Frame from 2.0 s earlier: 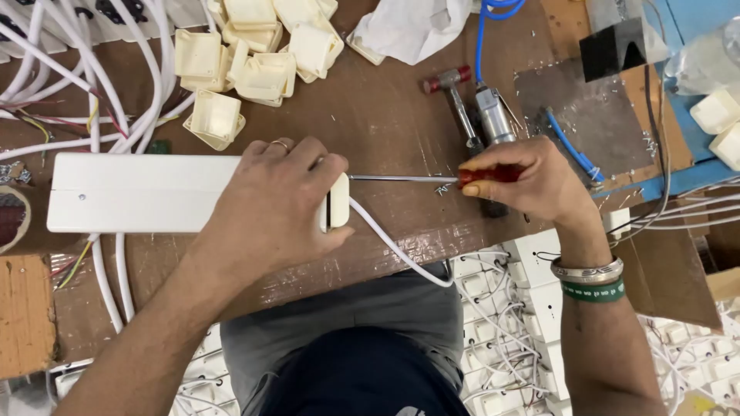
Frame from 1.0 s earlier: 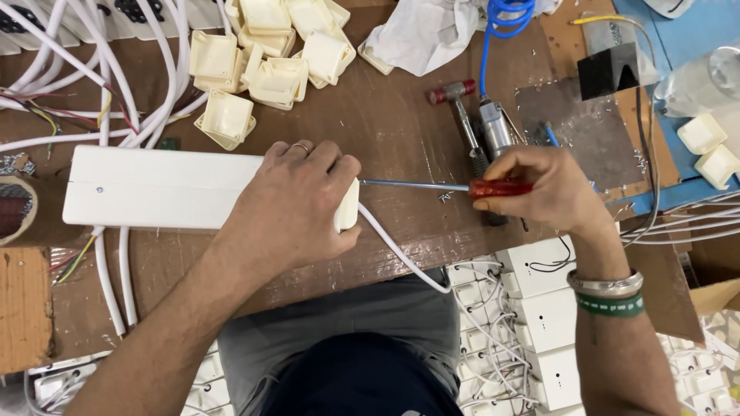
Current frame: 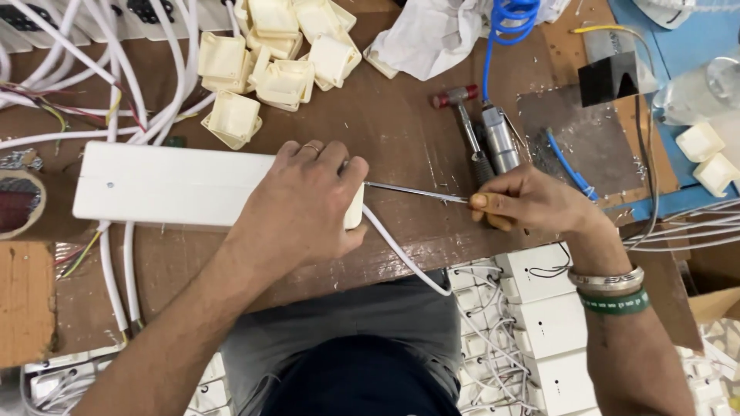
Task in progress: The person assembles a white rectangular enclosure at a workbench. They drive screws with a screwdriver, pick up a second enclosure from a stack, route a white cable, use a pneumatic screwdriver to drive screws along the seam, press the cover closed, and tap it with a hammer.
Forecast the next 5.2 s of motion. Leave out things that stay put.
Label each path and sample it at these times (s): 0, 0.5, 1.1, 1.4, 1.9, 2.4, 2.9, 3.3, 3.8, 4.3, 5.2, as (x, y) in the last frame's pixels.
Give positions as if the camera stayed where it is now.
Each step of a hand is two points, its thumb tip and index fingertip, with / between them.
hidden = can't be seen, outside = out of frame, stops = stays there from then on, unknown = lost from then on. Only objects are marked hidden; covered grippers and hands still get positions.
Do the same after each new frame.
white rectangular enclosure: (219, 187) (217, 183) (214, 189) (219, 186) (220, 186) (221, 186) (222, 184) (223, 185) (223, 173) (224, 177) (224, 182)
red-handled screwdriver: (451, 198) (447, 189) (444, 193) (447, 189) (450, 195) (449, 197) (450, 191) (454, 181) (460, 228) (434, 235) (433, 239)
left hand: (355, 220)/(345, 170) (347, 239)/(330, 156) (347, 238)/(328, 158) (352, 235)/(334, 158) (353, 231)/(339, 155) (352, 232)/(339, 158) (353, 230)/(339, 156) (352, 234)/(347, 153) (345, 222)/(359, 158) (339, 226)/(355, 156) (342, 230)/(358, 162)
right hand: (477, 206)/(478, 226) (473, 204)/(478, 191) (474, 208)/(470, 202) (482, 217)/(480, 198) (480, 194)/(486, 222) (479, 199)/(478, 216) (484, 200)/(480, 198) (486, 198)/(483, 174) (488, 248)/(487, 235) (460, 257)/(461, 240) (461, 245)/(459, 255)

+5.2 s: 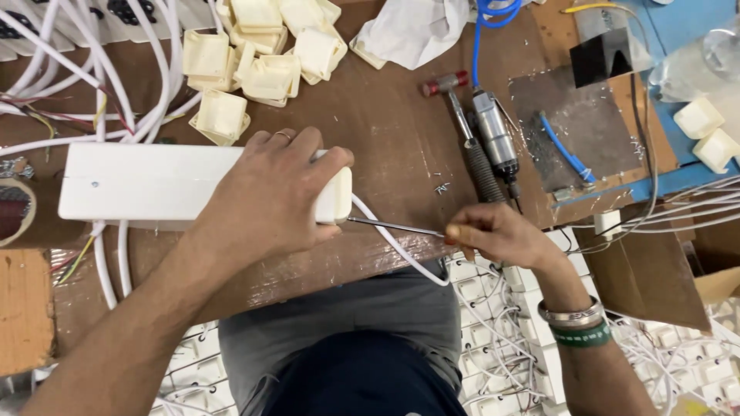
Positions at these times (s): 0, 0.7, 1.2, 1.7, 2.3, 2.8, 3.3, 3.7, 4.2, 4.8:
red-handled screwdriver: (424, 231) (429, 221) (428, 221) (427, 220) (423, 227) (421, 227) (419, 225) (442, 176) stops
left hand: (329, 226)/(339, 156) (329, 228)/(340, 156) (326, 230)/(337, 157) (321, 228)/(337, 154) (323, 227)/(337, 151) (322, 225)/(334, 149) (339, 225)/(331, 149) (343, 221)/(329, 144) (340, 220)/(328, 147) (344, 227)/(329, 147)
right hand: (452, 235)/(451, 245) (457, 233)/(459, 217) (457, 235)/(457, 221) (456, 230)/(454, 222) (452, 226)/(458, 243) (452, 254)/(452, 238) (446, 230)/(454, 246) (481, 200)/(480, 174) (469, 198)/(467, 171) (468, 184)/(478, 202)

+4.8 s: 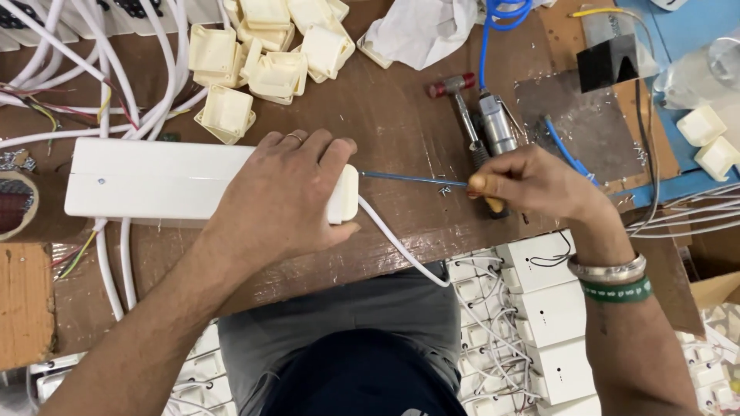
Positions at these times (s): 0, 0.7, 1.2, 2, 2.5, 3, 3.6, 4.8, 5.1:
white rectangular enclosure: (209, 183) (209, 184) (209, 183) (209, 180) (234, 169) stops
red-handled screwdriver: (446, 181) (445, 180) (445, 183) (449, 179) (470, 177) stops
left hand: (351, 226)/(340, 147) (349, 224)/(338, 152) (354, 222)/(342, 148) (323, 235)/(317, 135) (345, 221)/(340, 133) (350, 226)/(343, 137) (349, 228)/(340, 139) (353, 228)/(343, 141) (354, 228)/(355, 135)
right hand: (477, 188)/(485, 207) (477, 206)/(479, 182) (477, 189)/(473, 203) (478, 196)/(479, 176) (501, 194)/(506, 175) (495, 198)/(495, 176) (501, 192)/(501, 171) (500, 184)/(494, 172) (500, 195)/(493, 175)

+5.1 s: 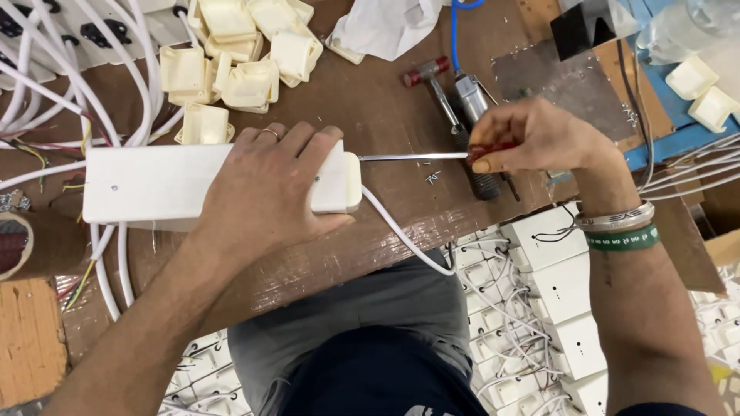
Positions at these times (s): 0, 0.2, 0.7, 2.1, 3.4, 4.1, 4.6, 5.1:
red-handled screwdriver: (446, 155) (445, 152) (458, 165) (436, 204) stops
right hand: (484, 171)/(474, 153) (479, 155)/(476, 146) (494, 183)/(484, 163) (470, 211)/(465, 204) (469, 206)/(463, 207) (467, 203)/(463, 203) (464, 213)/(462, 201) (466, 212)/(463, 200)

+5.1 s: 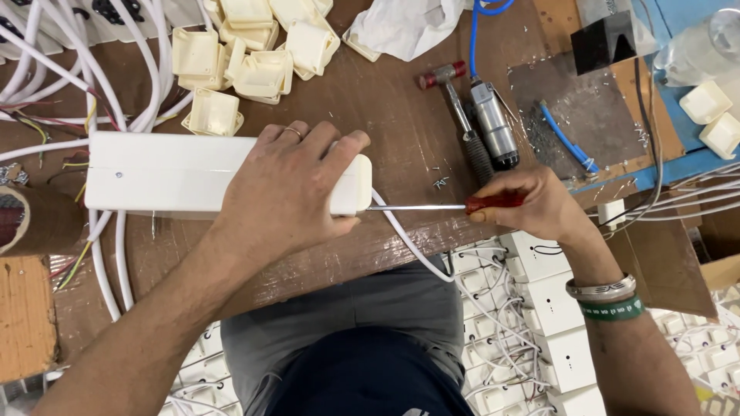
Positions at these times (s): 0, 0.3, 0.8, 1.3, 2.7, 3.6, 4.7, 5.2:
red-handled screwdriver: (446, 207) (445, 211) (444, 211) (467, 176) (460, 166) stops
right hand: (478, 220)/(476, 208) (479, 233)/(477, 210) (476, 222)/(469, 216) (507, 200)/(502, 175) (493, 183)/(490, 165) (491, 183)/(486, 175) (488, 179)/(490, 154) (486, 186)/(484, 180)

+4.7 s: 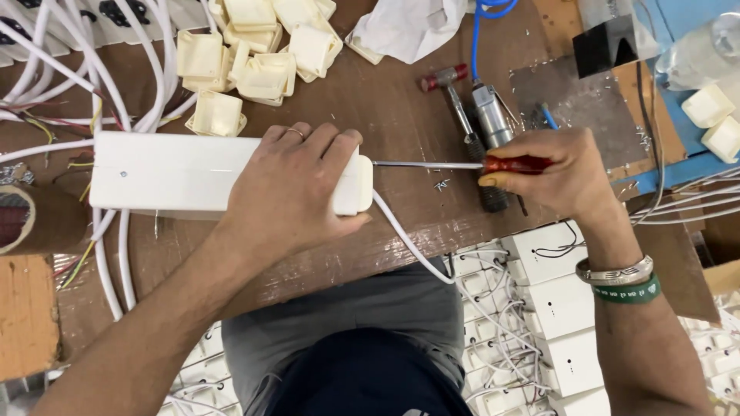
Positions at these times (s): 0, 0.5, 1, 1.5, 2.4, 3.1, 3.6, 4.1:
red-handled screwdriver: (461, 165) (458, 170) (452, 219) (446, 219) stops
left hand: (360, 218)/(347, 135) (362, 217)/(348, 134) (341, 224)/(361, 124) (340, 224)/(363, 130) (352, 221)/(357, 132) (345, 219)/(355, 133) (347, 222)/(358, 133) (351, 223)/(354, 132)
right hand: (489, 180)/(492, 155) (487, 186)/(486, 181) (485, 240)/(488, 223) (472, 231)/(479, 212) (475, 240)/(471, 233) (475, 244)/(473, 224) (468, 235)/(471, 210) (471, 232)/(467, 216)

